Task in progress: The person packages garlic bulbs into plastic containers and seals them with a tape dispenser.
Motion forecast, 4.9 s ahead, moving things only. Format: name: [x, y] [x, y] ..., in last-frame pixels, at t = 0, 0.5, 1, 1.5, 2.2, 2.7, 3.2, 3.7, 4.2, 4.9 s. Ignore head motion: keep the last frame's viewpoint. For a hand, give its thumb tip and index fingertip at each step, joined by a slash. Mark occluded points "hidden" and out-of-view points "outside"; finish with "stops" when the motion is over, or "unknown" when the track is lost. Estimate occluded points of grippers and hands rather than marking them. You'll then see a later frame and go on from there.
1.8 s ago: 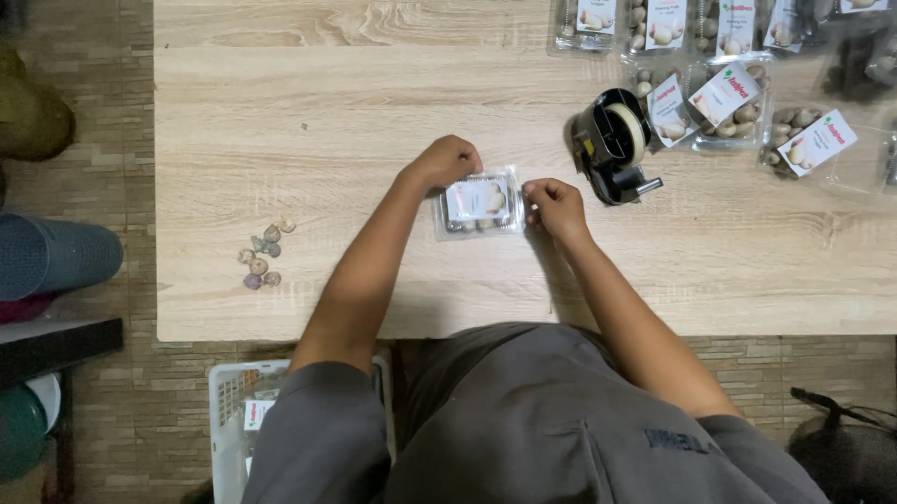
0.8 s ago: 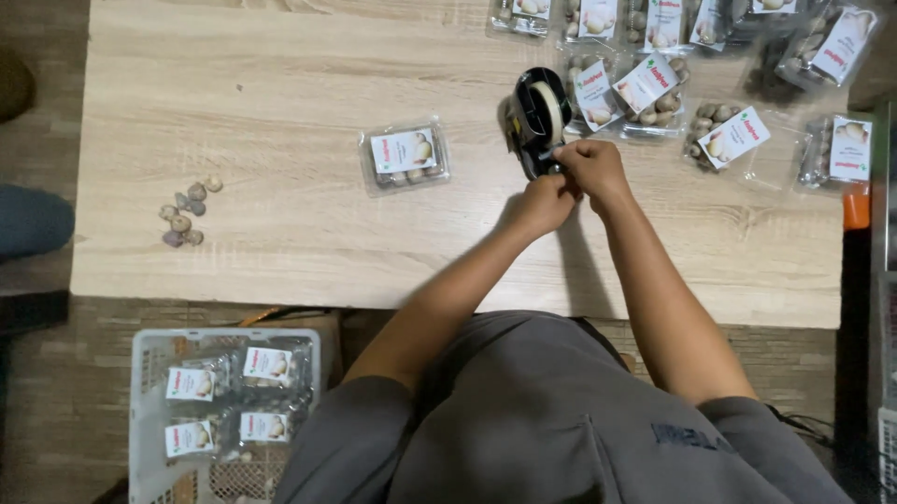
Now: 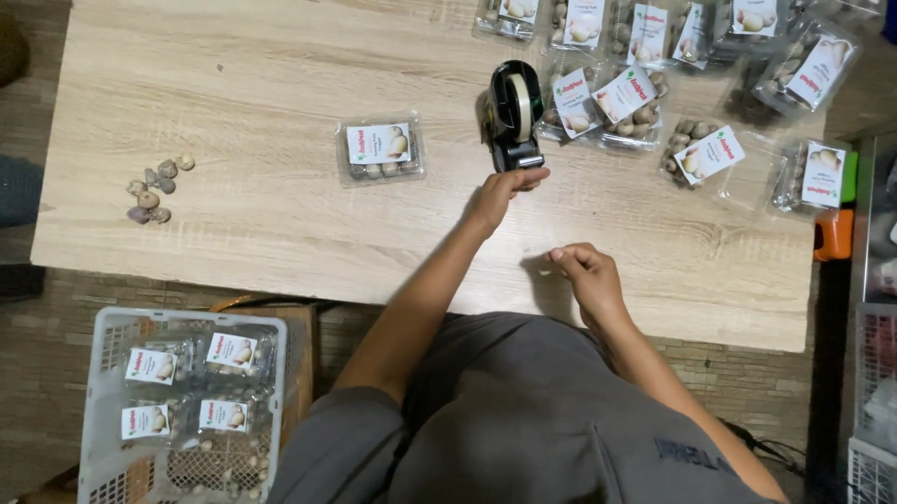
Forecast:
strip of clear tape: [540, 213] [534, 211] [509, 219] [424, 141] [412, 129] [414, 136] [413, 139] [416, 143] [419, 149] hidden
left hand: [524, 173]/[548, 168] [540, 172]/[542, 168] [513, 187]/[524, 176] [414, 101]/[420, 100] [405, 79]/[406, 89] [401, 95]/[407, 90] [400, 104]/[401, 113] [422, 100]/[410, 116] [422, 126]/[420, 127] [418, 123]/[415, 123]
right hand: [550, 249]/[549, 257] [540, 245]/[536, 249] [516, 256]/[510, 254] [432, 179]/[436, 189] [426, 172]/[423, 169] [423, 173]/[421, 176] stops

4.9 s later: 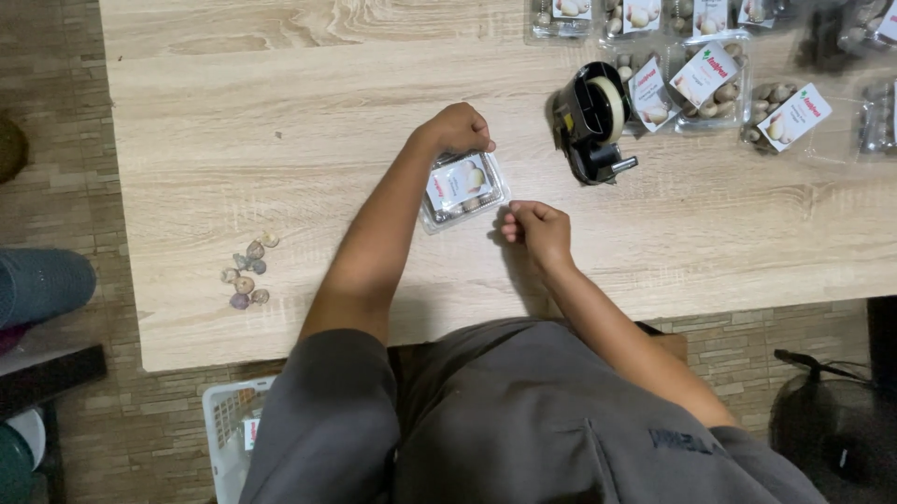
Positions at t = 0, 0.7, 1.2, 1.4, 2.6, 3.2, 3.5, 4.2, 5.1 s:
clear plastic garlic container with white label: [461, 188] [460, 193] [461, 211] [468, 215] [469, 220] [469, 221] [471, 222] [474, 220] [467, 171]
left hand: [490, 149]/[485, 149] [481, 148]/[478, 151] [438, 170]/[439, 168] [438, 179]/[434, 164] [488, 167]/[494, 166] [470, 177]/[470, 177] [470, 177]/[476, 180] [460, 176]/[463, 176] [412, 163]/[426, 158]
right hand: [516, 208]/[511, 208] [516, 194]/[511, 192] [496, 178]/[491, 178] [500, 177]/[496, 180] [501, 173]/[499, 171] [504, 176]/[501, 175] [494, 176]/[494, 175] [497, 176]/[496, 176] [567, 362]/[553, 366]

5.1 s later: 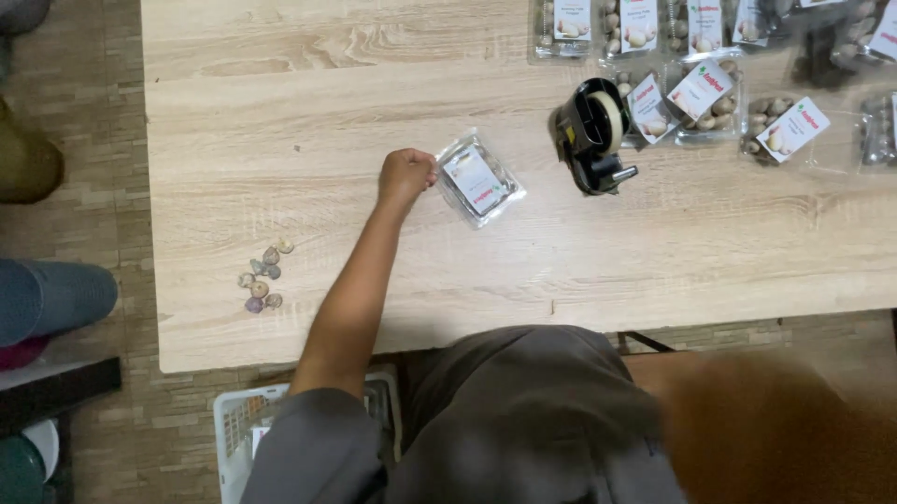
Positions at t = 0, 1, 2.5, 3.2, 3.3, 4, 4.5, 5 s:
clear plastic garlic container with white label: [476, 179] [492, 174] stops
strip of clear tape: hidden hidden [654, 207] [632, 220] [623, 221] [530, 140] stops
left hand: [424, 170]/[437, 166] [446, 194]/[458, 197] [634, 184]/[623, 187] [636, 195]/[635, 185] [632, 196]/[630, 182] [527, 102]/[525, 108] [523, 108]/[523, 117] [509, 102]/[510, 102]
right hand: [569, 329]/[556, 334] [768, 200]/[757, 190] [672, 240]/[667, 243] [633, 252]/[627, 250] [618, 252]/[612, 253] [544, 175]/[542, 176] [541, 180]/[541, 180] [539, 184]/[532, 184]

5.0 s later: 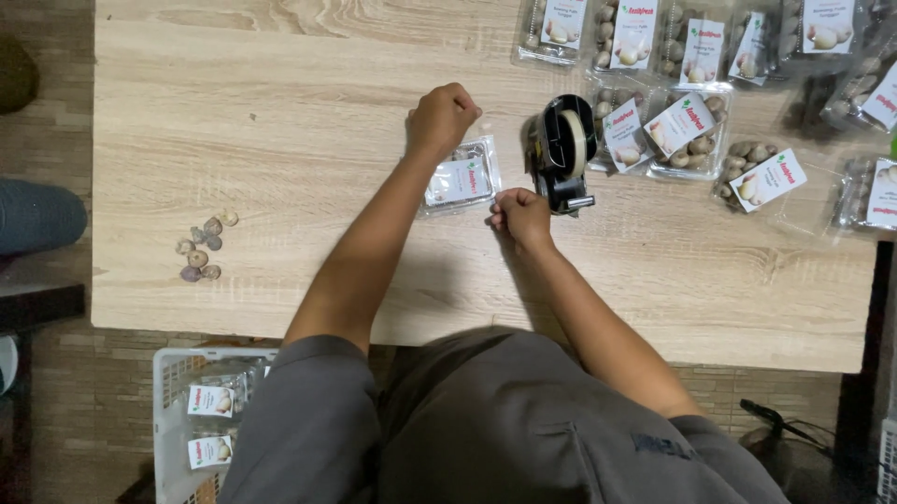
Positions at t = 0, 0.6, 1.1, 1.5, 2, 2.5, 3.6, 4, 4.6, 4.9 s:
clear plastic garlic container with white label: [457, 178] [457, 179] [455, 180] [453, 182] [453, 184] [456, 209] [457, 238] stops
left hand: [475, 112]/[477, 112] [496, 122]/[489, 137] [492, 143]/[494, 146] [482, 141]/[485, 144] [482, 142]/[484, 144] [452, 161]/[452, 163] [477, 196]/[481, 193] [480, 192]/[479, 197] [461, 193]/[460, 192] [463, 193]/[458, 198]
right hand: [500, 200]/[494, 198] [502, 200]/[494, 199] [502, 201]/[495, 199] [520, 214]/[515, 212] [501, 200]/[495, 200] [504, 190]/[497, 189] [487, 199]/[483, 202] [487, 197]/[486, 194] stops

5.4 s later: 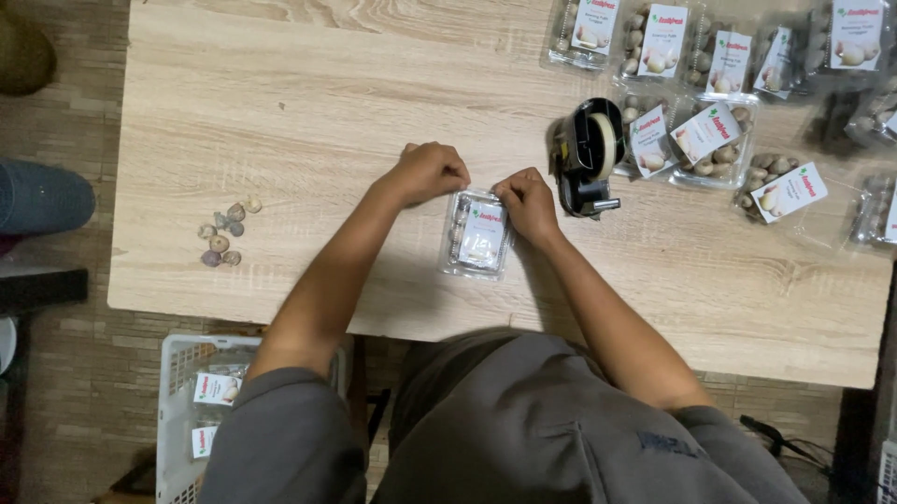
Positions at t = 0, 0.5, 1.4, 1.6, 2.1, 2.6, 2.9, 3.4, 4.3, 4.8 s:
clear plastic garlic container with white label: [478, 234] [479, 234] [480, 236] [481, 233] [482, 230] [482, 232] [483, 241] [487, 241] outside outside
left hand: [465, 188]/[467, 187] [462, 188]/[463, 193] [461, 192]/[462, 194] [457, 189]/[459, 192] [448, 193]/[449, 196] [453, 238]/[450, 234] [461, 253]/[451, 244] [466, 267]/[438, 230] outside outside
right hand: [498, 189]/[496, 193] [498, 189]/[497, 193] [508, 190]/[506, 193] [510, 185]/[508, 183] [524, 216]/[522, 223] [522, 235]/[514, 240] [518, 249]/[511, 252] [522, 243]/[526, 237] outside/[686, 497] outside

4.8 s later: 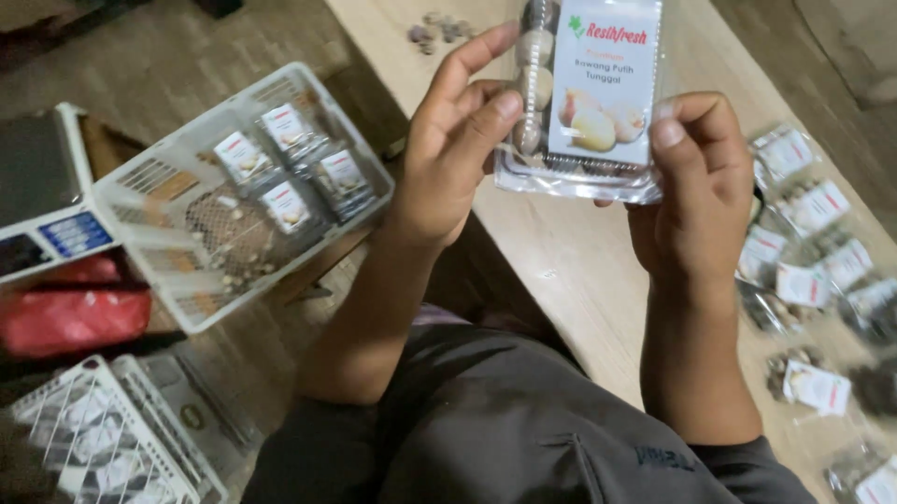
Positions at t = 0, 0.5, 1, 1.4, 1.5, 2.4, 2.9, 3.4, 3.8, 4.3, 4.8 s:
clear plastic garlic container with white label: [584, 87] [287, 128] [293, 206] [296, 205] [293, 204] [285, 200] [285, 200] [285, 200] hidden hidden hidden
left hand: [513, 102]/[510, 34] [266, 163]/[237, 131] [291, 220]/[278, 213] [300, 224]/[287, 218] [298, 224]/[287, 219] [369, 219]/[367, 210] [518, 217]/[522, 215] [683, 289]/[689, 289] [814, 247]/[833, 223] [800, 245]/[798, 232] [834, 238]/[830, 240]
right hand: [661, 126]/[657, 123] [338, 145]/[336, 135] [315, 206]/[321, 205] [311, 202]/[319, 195] [309, 201]/[317, 193] [393, 113]/[408, 115] unknown

